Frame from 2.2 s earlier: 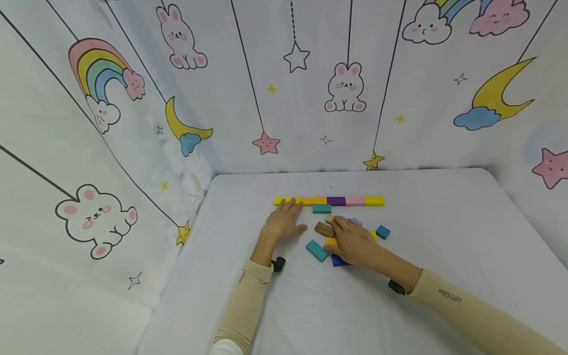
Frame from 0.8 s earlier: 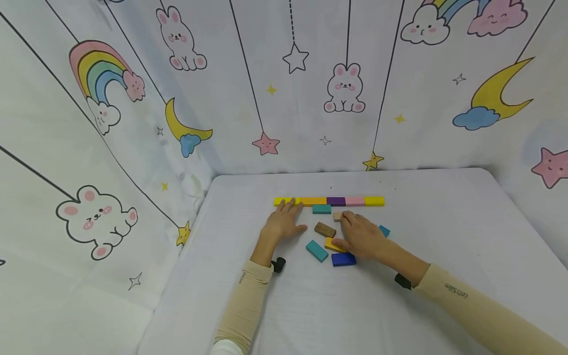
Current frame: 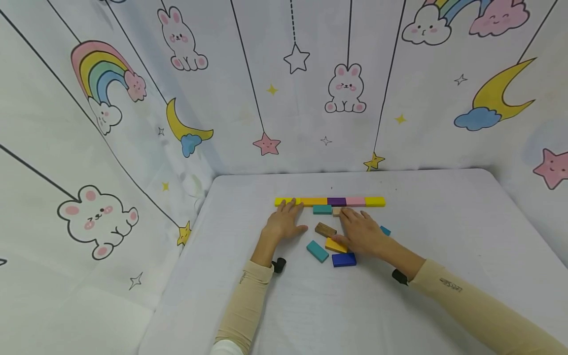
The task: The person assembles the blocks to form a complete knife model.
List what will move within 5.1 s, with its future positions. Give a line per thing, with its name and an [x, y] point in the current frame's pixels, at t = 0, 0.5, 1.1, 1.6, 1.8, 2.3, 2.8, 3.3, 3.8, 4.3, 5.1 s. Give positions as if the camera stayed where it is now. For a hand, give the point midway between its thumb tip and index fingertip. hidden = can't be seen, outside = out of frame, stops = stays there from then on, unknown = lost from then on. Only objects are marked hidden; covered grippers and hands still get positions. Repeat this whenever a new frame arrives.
dark brown wooden block: [326, 230] [326, 230] [326, 230] [323, 229] [324, 229] [328, 228] [333, 228] [340, 224] [348, 221] [355, 220] [362, 217]

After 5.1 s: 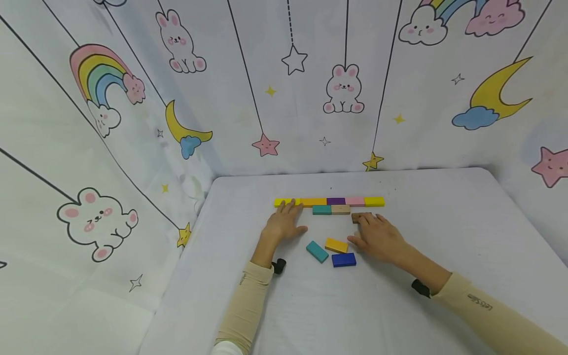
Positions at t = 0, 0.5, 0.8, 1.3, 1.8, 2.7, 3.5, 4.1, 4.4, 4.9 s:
small light blue cube: [363, 223] [363, 223] [363, 223] [363, 223] [363, 223] [363, 223] [378, 223] [379, 218] [378, 213] [377, 211]
right hand: [356, 231] [356, 228] [356, 226] [355, 223] [354, 222] [367, 222] [377, 234] [376, 229] [375, 227] [372, 222]

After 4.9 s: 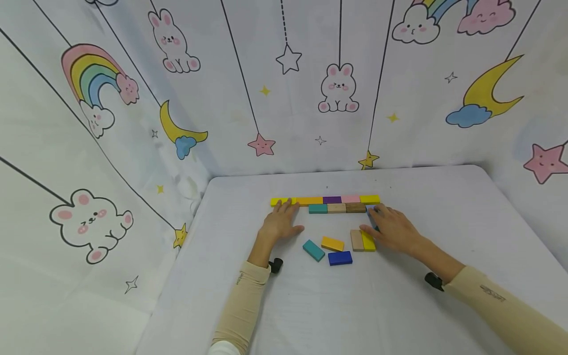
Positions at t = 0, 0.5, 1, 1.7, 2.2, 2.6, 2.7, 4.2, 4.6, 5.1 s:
light wooden block: [357, 241] [357, 241] [357, 241] [357, 241] [357, 240] [356, 240] [355, 239] [340, 230] [336, 228] [332, 225]
right hand: [368, 220] [367, 218] [367, 216] [364, 228] [362, 247] [362, 253] [361, 252] [342, 246] [338, 243] [333, 240]

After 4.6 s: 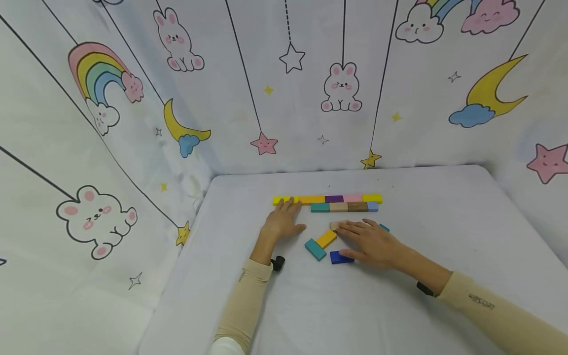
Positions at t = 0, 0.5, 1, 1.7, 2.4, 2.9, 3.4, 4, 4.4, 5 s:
light wooden block: [338, 227] [334, 223] [331, 222] [326, 219] [321, 216] stops
right hand: [340, 242] [335, 239] [331, 237] [325, 234] [318, 231] [315, 229] [316, 228] [316, 228] [321, 241] [327, 252]

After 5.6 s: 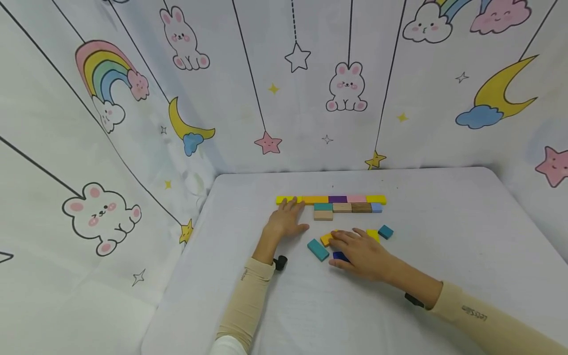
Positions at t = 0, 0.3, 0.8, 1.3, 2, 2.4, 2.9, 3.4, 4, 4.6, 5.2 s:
orange block: [330, 238] [333, 236] [340, 231] [342, 229] [343, 223] [343, 219] stops
right hand: [332, 254] [334, 253] [341, 249] [342, 245] [341, 237] [340, 234] [340, 231] [340, 230] [339, 227] [340, 244] [341, 264]

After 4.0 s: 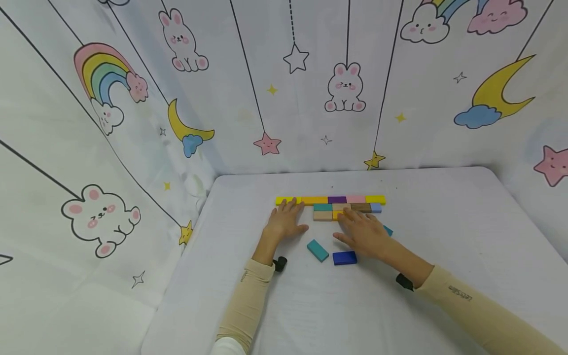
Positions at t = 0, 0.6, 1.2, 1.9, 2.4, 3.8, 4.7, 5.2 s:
dark blue block: [344, 257] [344, 257] [343, 258] [344, 257] [345, 249] [355, 232] [362, 228] [364, 225]
right hand: [339, 227] [340, 244] [340, 264] [342, 279] [343, 269] [353, 251] [359, 246] [360, 242]

